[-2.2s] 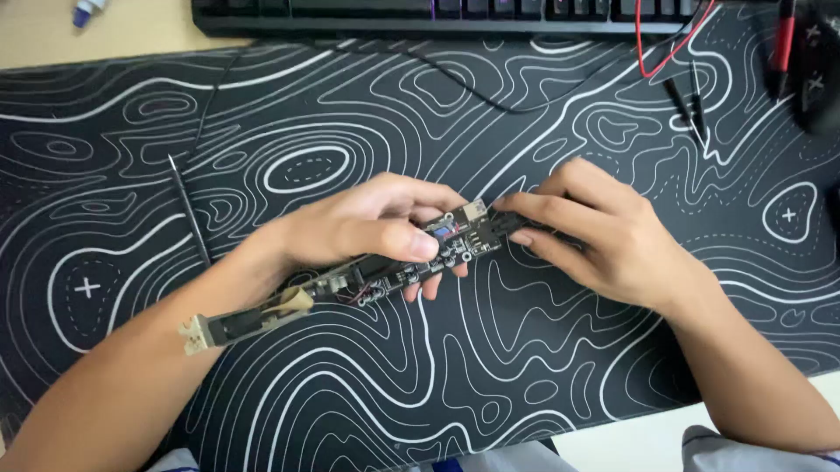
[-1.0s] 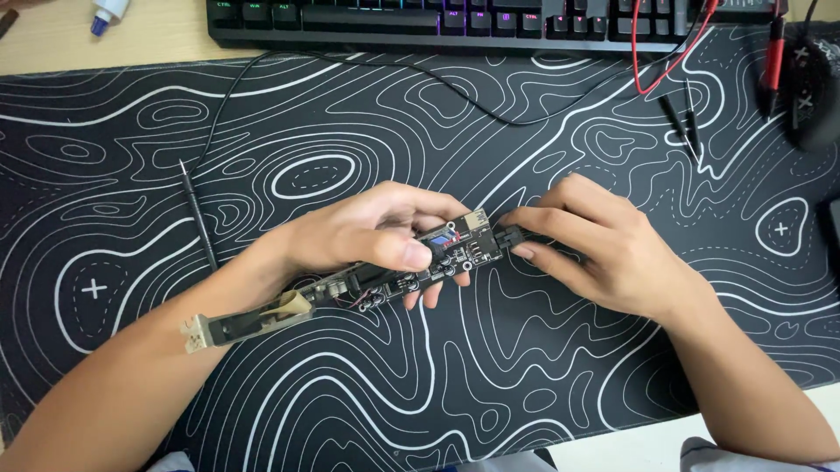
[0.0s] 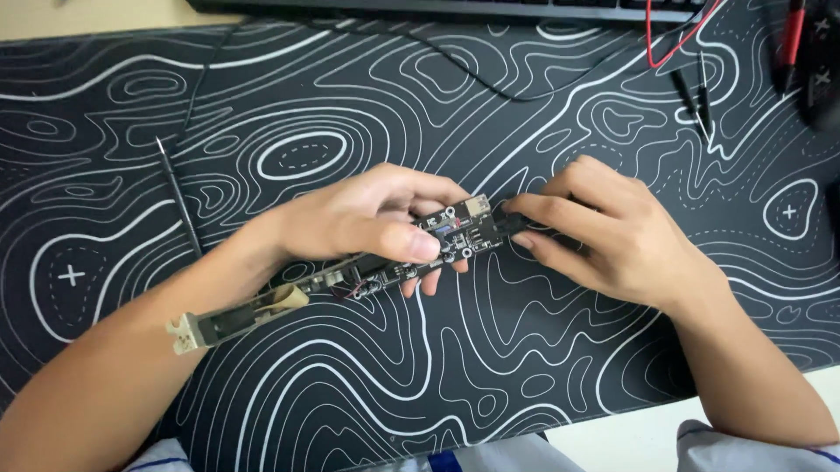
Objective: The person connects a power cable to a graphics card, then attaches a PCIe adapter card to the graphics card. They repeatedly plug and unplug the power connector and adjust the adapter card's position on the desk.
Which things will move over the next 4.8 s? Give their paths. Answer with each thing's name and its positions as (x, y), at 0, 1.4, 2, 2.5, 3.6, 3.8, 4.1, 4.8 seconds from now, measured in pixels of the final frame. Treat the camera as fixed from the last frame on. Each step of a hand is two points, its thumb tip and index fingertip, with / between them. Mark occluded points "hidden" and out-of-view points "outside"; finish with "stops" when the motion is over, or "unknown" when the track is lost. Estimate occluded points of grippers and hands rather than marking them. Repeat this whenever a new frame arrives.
blue graphics card with black PCIe adapter board: (367, 269) (367, 259) (368, 260) (365, 256) (325, 254) (332, 256) (335, 257) (306, 254)
black and yellow power cable: (512, 223) hidden hidden hidden (497, 195) (495, 201) (493, 208) (524, 191)
left hand: (434, 250)/(489, 229) (430, 241)/(474, 240) (427, 240)/(470, 241) (427, 239)/(473, 237) (379, 302)/(453, 205) (389, 303)/(452, 214) (392, 304)/(459, 214) (352, 211)/(457, 221)

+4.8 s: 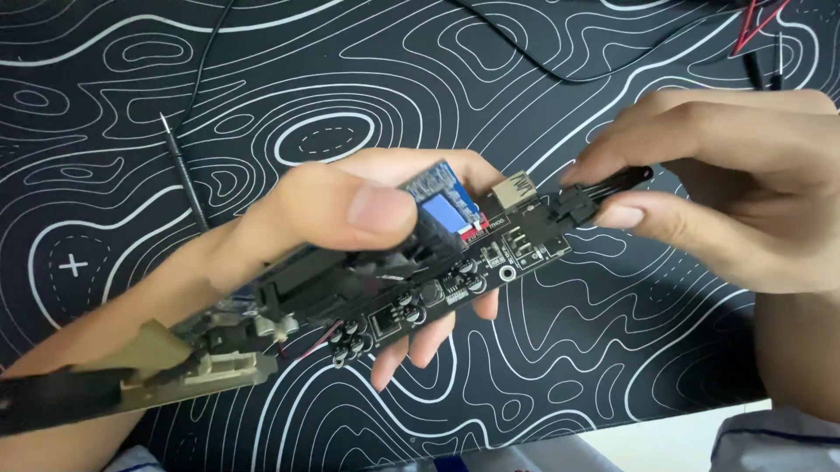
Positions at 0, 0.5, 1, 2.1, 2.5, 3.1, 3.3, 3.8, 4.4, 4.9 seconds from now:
blue graphics card with black PCIe adapter board: (348, 282) (359, 270) (456, 257) (501, 267) (503, 277) (501, 286) (501, 284) (501, 278) (483, 251) (431, 271)
black and yellow power cable: (588, 199) (575, 204) (596, 84) (575, 106) (590, 120) (594, 133) (591, 136) (583, 133) (579, 117) (601, 225)
left hand: (422, 252)/(513, 236) (406, 211)/(516, 227) (516, 366)/(537, 106) (561, 356)/(555, 96) (563, 376)/(572, 105) (552, 383)/(574, 122) (555, 382)/(574, 130) (552, 375)/(564, 129) (502, 329)/(553, 129) (478, 274)/(548, 193)
right hand: (602, 212)/(579, 166) (587, 216)/(574, 177) (643, 156)/(702, 56) (547, 178)/(633, 86) (543, 193)/(611, 100) (540, 214)/(606, 154) (536, 212)/(595, 152) (535, 212)/(601, 145) (550, 193)/(653, 96) (628, 270)/(585, 185)

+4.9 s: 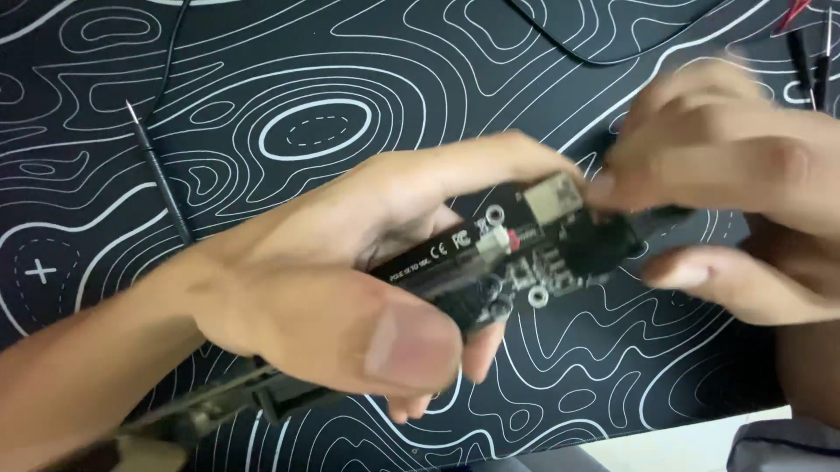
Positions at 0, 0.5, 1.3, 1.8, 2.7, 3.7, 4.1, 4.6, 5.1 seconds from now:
blue graphics card with black PCIe adapter board: (440, 288) (355, 365) (363, 339) (358, 225) (371, 275) (378, 228) (385, 228) (409, 226) (432, 201)
black and yellow power cable: (637, 229) (625, 249) (532, 215) (539, 168) (536, 204) (572, 204) (591, 198) (627, 187) (611, 151)
left hand: (501, 301)/(578, 194) (468, 267)/(561, 271) (512, 352)/(481, 298) (488, 194)/(481, 225) (509, 224)/(496, 253) (472, 175)/(451, 312) (427, 140)/(427, 250) (418, 204)/(429, 298) (441, 194)/(391, 224)
right hand: (667, 283)/(619, 183) (649, 265)/(604, 196) (529, 244)/(571, 267) (562, 143)/(529, 138) (540, 224)/(529, 199) (523, 278)/(497, 203) (546, 270)/(505, 190) (571, 252)/(521, 168) (583, 223)/(546, 147)

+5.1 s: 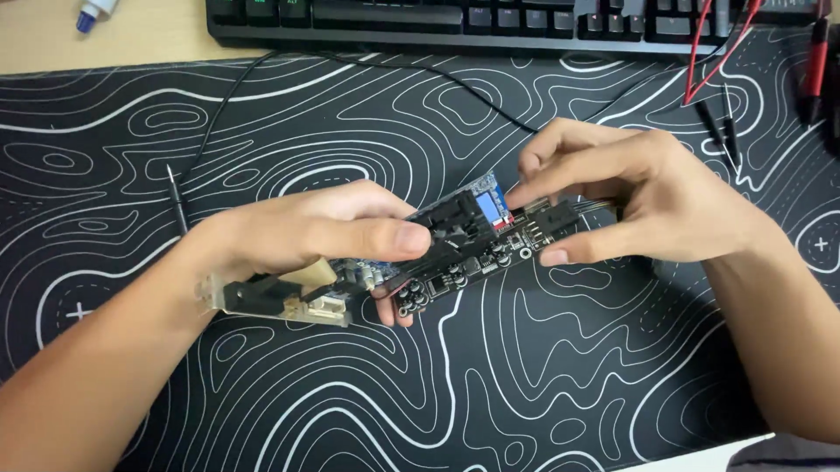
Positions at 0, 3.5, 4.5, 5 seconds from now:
blue graphics card with black PCIe adapter board: (427, 260) (414, 228) stops
black and yellow power cable: (580, 210) (543, 228) stops

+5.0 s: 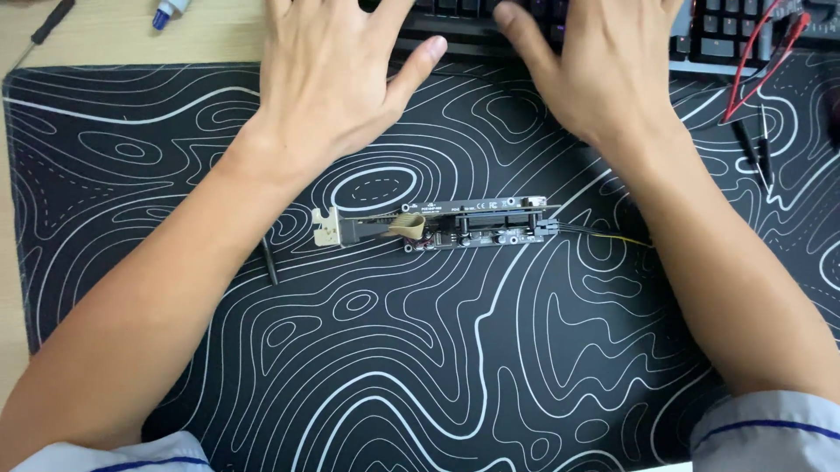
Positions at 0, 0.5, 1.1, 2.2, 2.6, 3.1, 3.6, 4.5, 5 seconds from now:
blue graphics card with black PCIe adapter board: (446, 223) (446, 223) (438, 196) (446, 200) (461, 210) (466, 218) (455, 210) (462, 203) (452, 198)
black and yellow power cable: (571, 229) (571, 229) (571, 230) (580, 217) (585, 207) (594, 234) (580, 234) (586, 228) (591, 241)
right hand: (519, 3)/outside (555, 83)/(558, 62) (538, 258)/(541, 201) (547, 245)/(556, 191) (555, 234)/(552, 190) (544, 261)/(537, 212) (546, 265)/(548, 210) (546, 257)/(562, 221) (547, 274)/(570, 226)

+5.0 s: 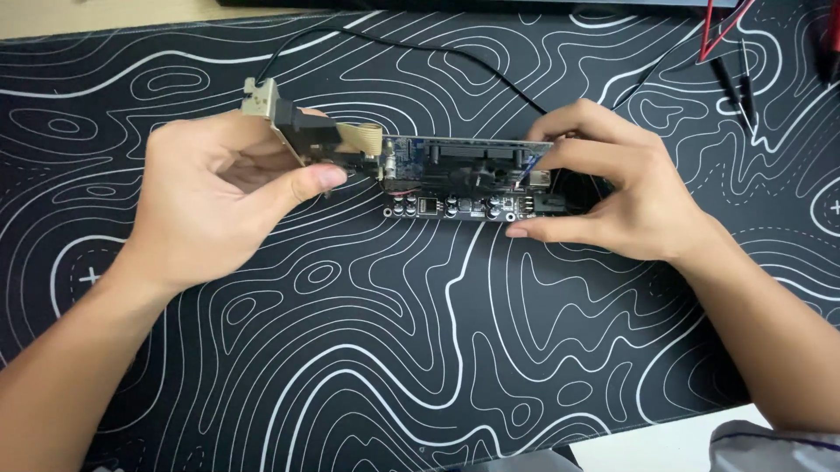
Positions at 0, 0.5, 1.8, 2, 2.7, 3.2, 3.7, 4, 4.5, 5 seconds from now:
blue graphics card with black PCIe adapter board: (420, 168) (420, 175) (424, 184) (419, 159) (423, 145) (420, 154) (431, 178) (435, 177) (442, 185) (437, 189)
black and yellow power cable: (567, 203) (555, 193) (557, 201) (553, 191) hidden hidden (570, 209) (576, 206) (568, 201) (566, 199)
left hand: (338, 180)/(336, 151) (346, 200)/(346, 147) (353, 202)/(355, 156) (353, 188)/(368, 128) (359, 167)/(371, 129) (358, 171)/(373, 135) (367, 198)/(384, 176) (371, 207)/(388, 164) (377, 215)/(382, 168) (379, 213)/(385, 180)
right hand: (518, 238)/(538, 185) (509, 225)/(525, 170) (509, 230)/(512, 176) (509, 217)/(513, 162) (519, 193)/(538, 153) (523, 205)/(535, 164) (524, 231)/(534, 119) (523, 233)/(541, 117) (522, 229)/(538, 135) (523, 216)/(525, 174)

